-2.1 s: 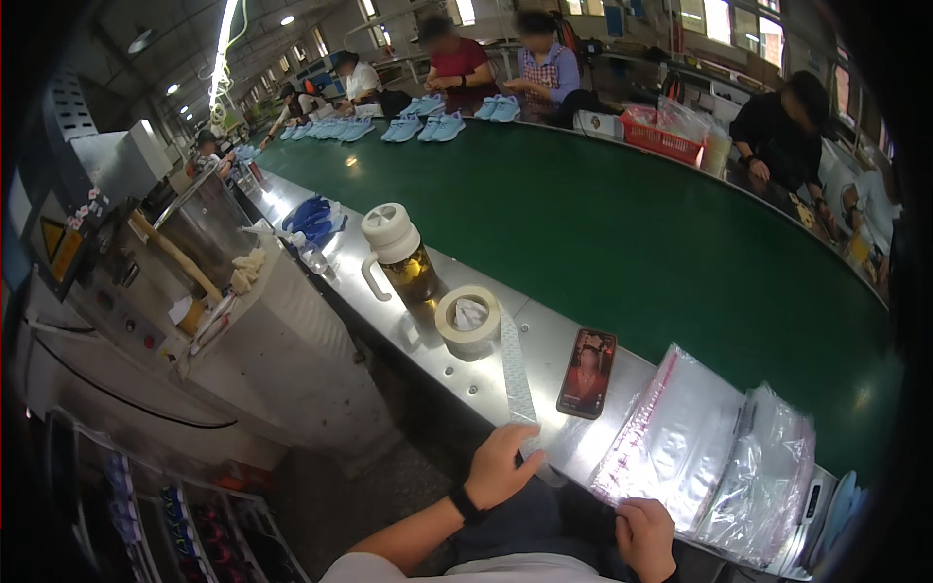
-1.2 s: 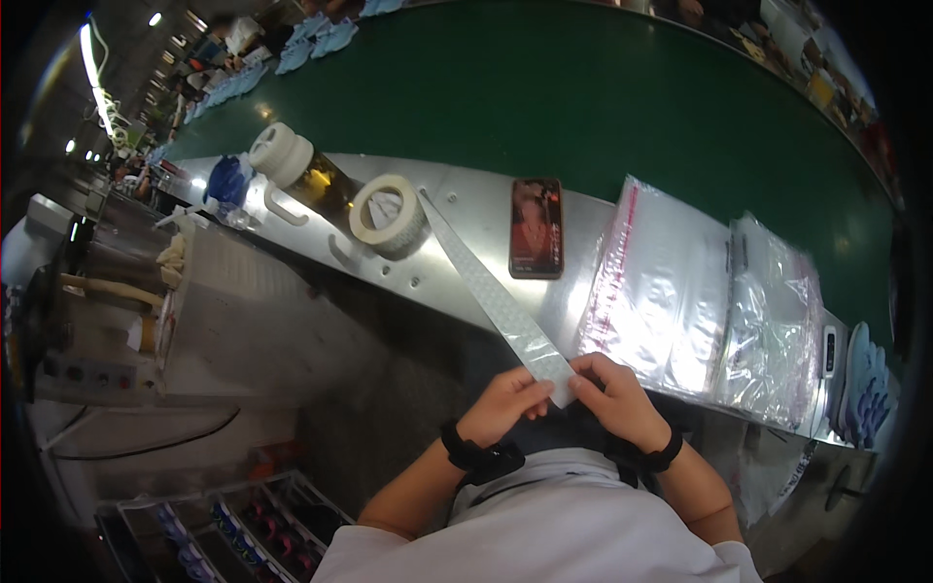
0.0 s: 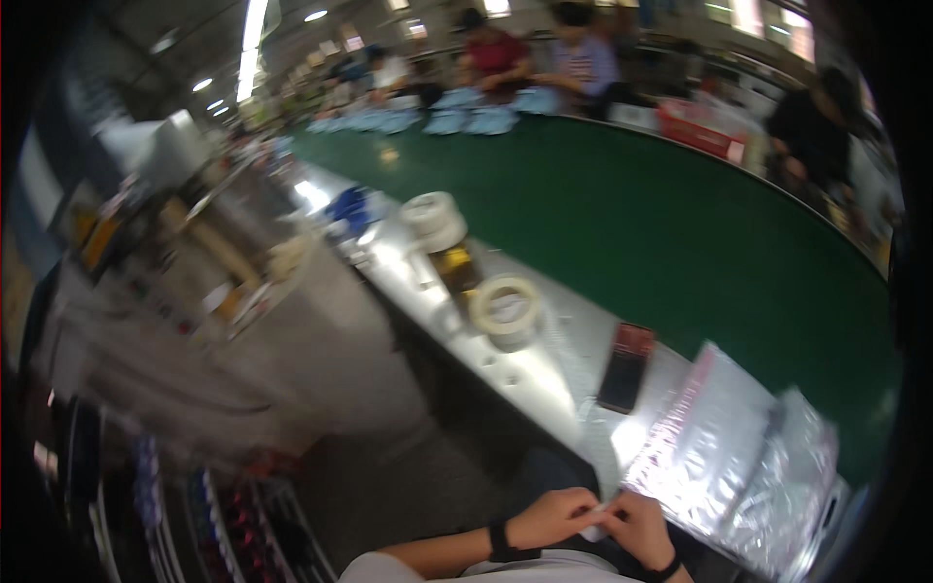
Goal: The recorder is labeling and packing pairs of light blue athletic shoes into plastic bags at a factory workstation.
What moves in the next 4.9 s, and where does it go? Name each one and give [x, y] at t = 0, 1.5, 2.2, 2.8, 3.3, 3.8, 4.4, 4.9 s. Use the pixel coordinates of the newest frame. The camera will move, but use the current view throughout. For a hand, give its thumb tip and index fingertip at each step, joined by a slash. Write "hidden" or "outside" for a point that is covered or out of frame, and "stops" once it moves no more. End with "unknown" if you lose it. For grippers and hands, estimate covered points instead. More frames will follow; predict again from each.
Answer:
small white label: [592, 531] hidden [642, 505] [634, 508] [627, 510] [636, 498] [712, 448] [718, 460]
left hand: [600, 517]/[593, 512] [628, 451]/[620, 450] [637, 497]/[653, 468] [623, 473]/[635, 459] [622, 493]/[635, 470] [629, 483]/[646, 461] [714, 441]/[715, 442] [695, 432]/[697, 438]
right hand: [597, 518]/[607, 516] [617, 531]/[627, 526] [677, 475]/[693, 463] [646, 486]/[647, 484] [664, 466]/[680, 464] [689, 462]/[697, 465] [748, 480]/[744, 479] [677, 503]/[700, 475]

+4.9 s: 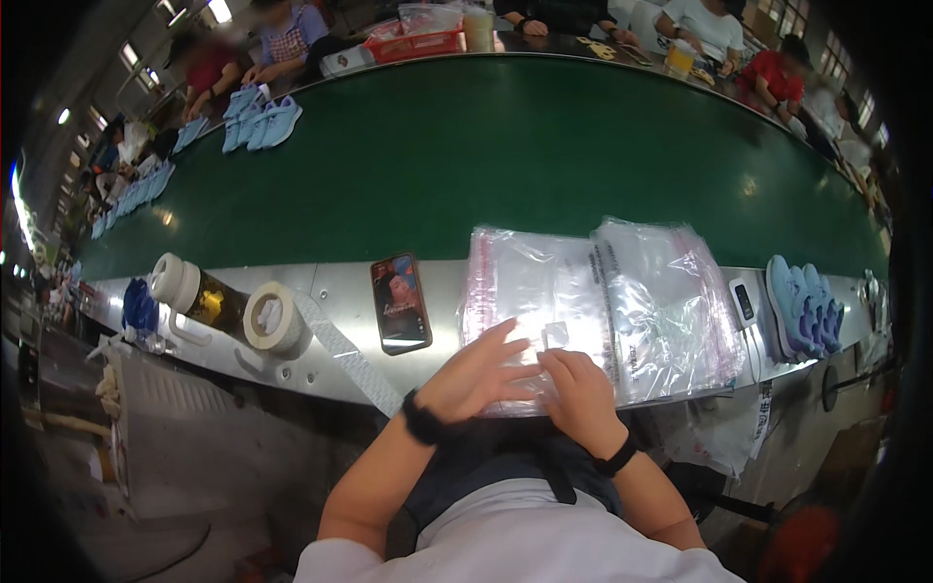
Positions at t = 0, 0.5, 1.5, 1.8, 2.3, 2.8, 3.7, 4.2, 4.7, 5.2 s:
clear plastic bag: [539, 313] [662, 310] [647, 311] [647, 311] [647, 311] [647, 311] [647, 311] [647, 311] hidden hidden
clear plastic bag: hidden [521, 327] [521, 327] [521, 327] [521, 327] [523, 309] [530, 296] [529, 296] [638, 308] [661, 303]
small white label: hidden hidden hidden [436, 454] [431, 449] [504, 422] [553, 308] hidden hidden hidden
left hand: [500, 327]/[519, 325] [372, 435]/[377, 425] [391, 429]/[380, 417] [448, 459]/[438, 436] [415, 437]/[417, 434] [494, 406]/[494, 371] [539, 297]/[559, 295] [566, 313]/[568, 316] [430, 401]/[454, 392] [445, 429]/[448, 437]
right hand: [544, 393]/[545, 359] [712, 375]/[724, 365] [468, 439]/[466, 442] [448, 447]/[444, 446] [446, 447]/[446, 443] [522, 356]/[531, 330] [571, 338]/[571, 346] [570, 351]/[567, 337] [671, 314]/[655, 315] [636, 365]/[637, 346]

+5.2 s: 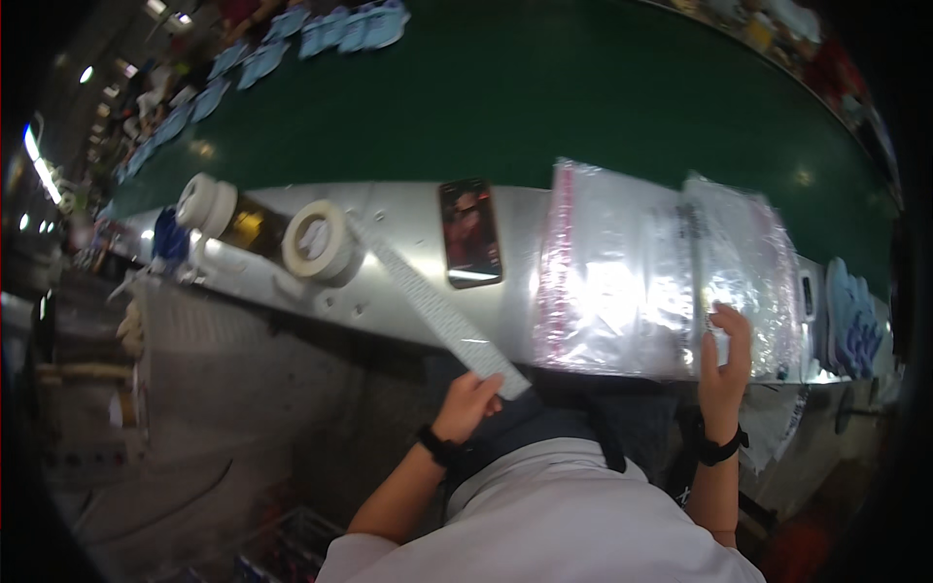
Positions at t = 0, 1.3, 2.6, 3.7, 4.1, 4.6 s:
clear plastic bag: [615, 273] [615, 273] [616, 268] [621, 261] [733, 274] [743, 284]
small white label: hidden [493, 397] [569, 383] [633, 283] hidden hidden
left hand: [499, 378]/[501, 386] [486, 390]/[489, 382] [561, 381]/[558, 334] [622, 256]/[635, 273] [495, 330]/[528, 331] [463, 379]/[466, 378]
right hand: [712, 338]/[716, 318] [490, 391]/[500, 390] [582, 314]/[606, 300] [620, 337]/[638, 298] [694, 295]/[689, 295] [774, 351]/[784, 341]

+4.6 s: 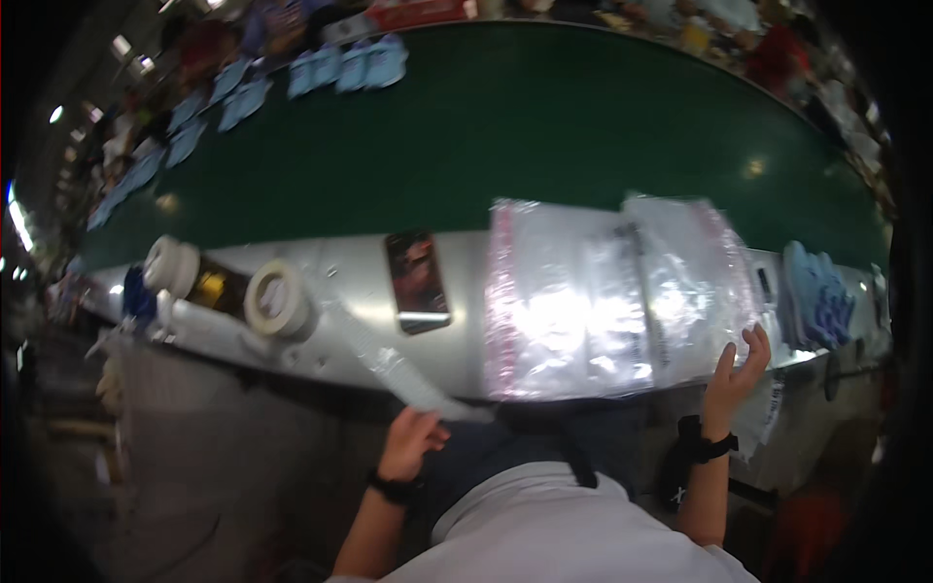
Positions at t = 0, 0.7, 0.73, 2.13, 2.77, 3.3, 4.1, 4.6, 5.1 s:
label roll with trailing strip: [280, 300] [270, 324] [270, 325] [275, 294] stops
small white label: hidden hidden hidden hidden hidden [481, 448] [461, 429] [538, 415] [528, 341]
left hand: [433, 414]/[436, 413] [328, 339]/[346, 333] [317, 336]/[334, 329] [474, 451]/[457, 439] [479, 446]/[480, 434] [462, 435]/[472, 431] [443, 418]/[453, 419] [527, 405]/[521, 367] [507, 328]/[522, 320]
right hand: [738, 346]/[748, 335] [513, 433]/[520, 433] [524, 438]/[530, 437] [481, 439]/[482, 432] [482, 437]/[483, 434] [485, 438]/[491, 432] [501, 430]/[505, 425] [541, 345]/[559, 327] [582, 333]/[585, 339]

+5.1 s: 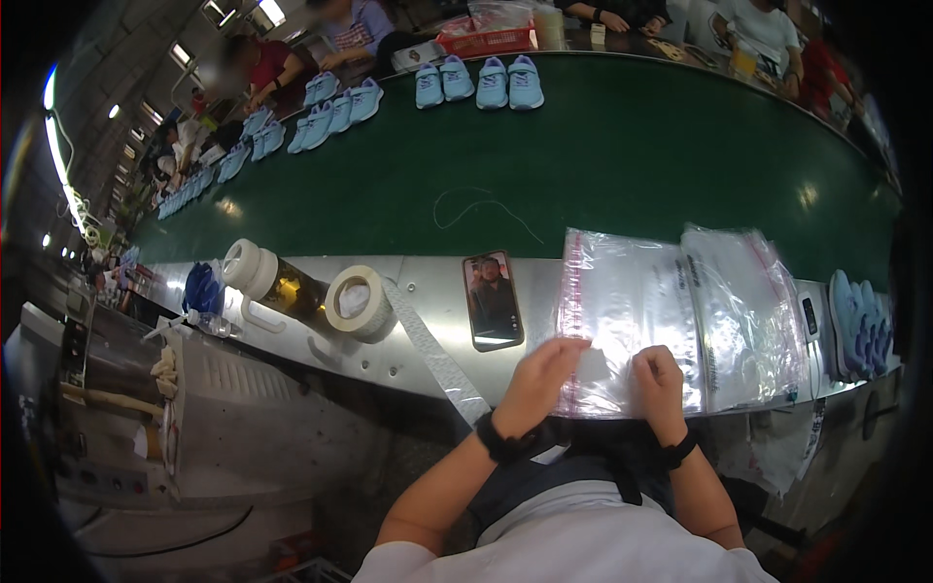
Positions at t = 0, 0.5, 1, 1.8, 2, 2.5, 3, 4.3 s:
clear plastic bag: [630, 324] [626, 322] [632, 324] [743, 316] stops
small white label: [590, 364] [642, 339] [642, 344] hidden hidden hidden hidden hidden
small white label: hidden hidden hidden hidden hidden hidden [548, 448] [599, 441]
left hand: [573, 352]/[586, 345] [640, 316]/[645, 318] [540, 380]/[563, 372] [535, 441]/[523, 471] [522, 440]/[513, 469] [502, 426]/[501, 432] [548, 455]/[547, 449] [590, 438]/[586, 404]
right hand: [640, 360]/[641, 365] [670, 357]/[672, 358] [636, 374]/[634, 363] [653, 408]/[650, 398] [573, 450]/[564, 436] [579, 446]/[577, 444] [549, 450]/[559, 449] [620, 361]/[627, 356]

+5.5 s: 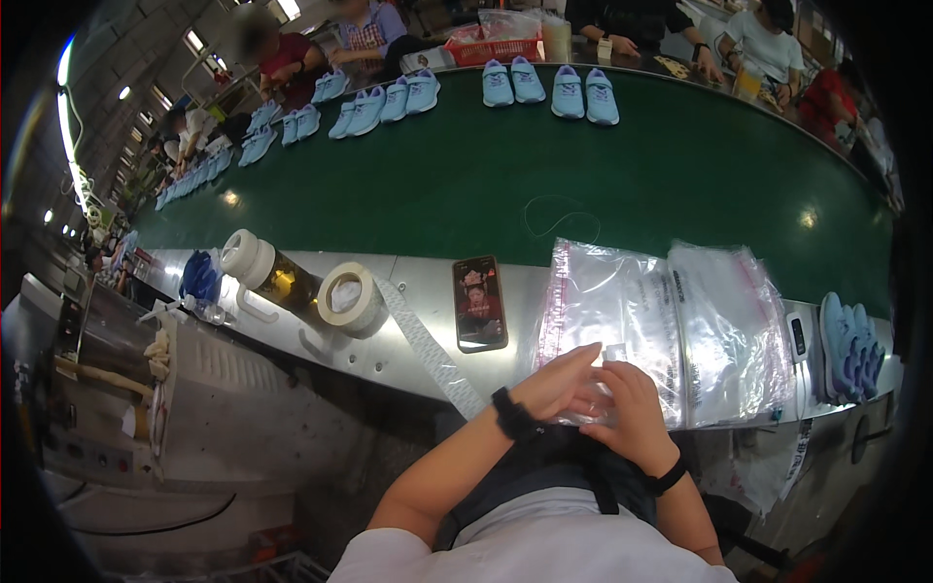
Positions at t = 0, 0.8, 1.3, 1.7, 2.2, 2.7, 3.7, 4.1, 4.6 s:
clear plastic bag: [609, 328] [727, 337] stops
small white label: hidden hidden hidden hidden [520, 464] [485, 437] [569, 394] [602, 374] [624, 351]
left hand: [594, 348]/[612, 362] [501, 437]/[502, 450] [505, 433]/[516, 442] [479, 432]/[482, 434] [515, 457]/[513, 447] [476, 428]/[478, 433] unknown
right hand: [598, 414]/[603, 373] [779, 401]/[779, 399] [540, 451]/[533, 446] [536, 453]/[538, 451] [520, 453]/[521, 451] [532, 457]/[540, 453] [591, 367]/[605, 360] [607, 365]/[615, 365] [653, 356]/[654, 356]

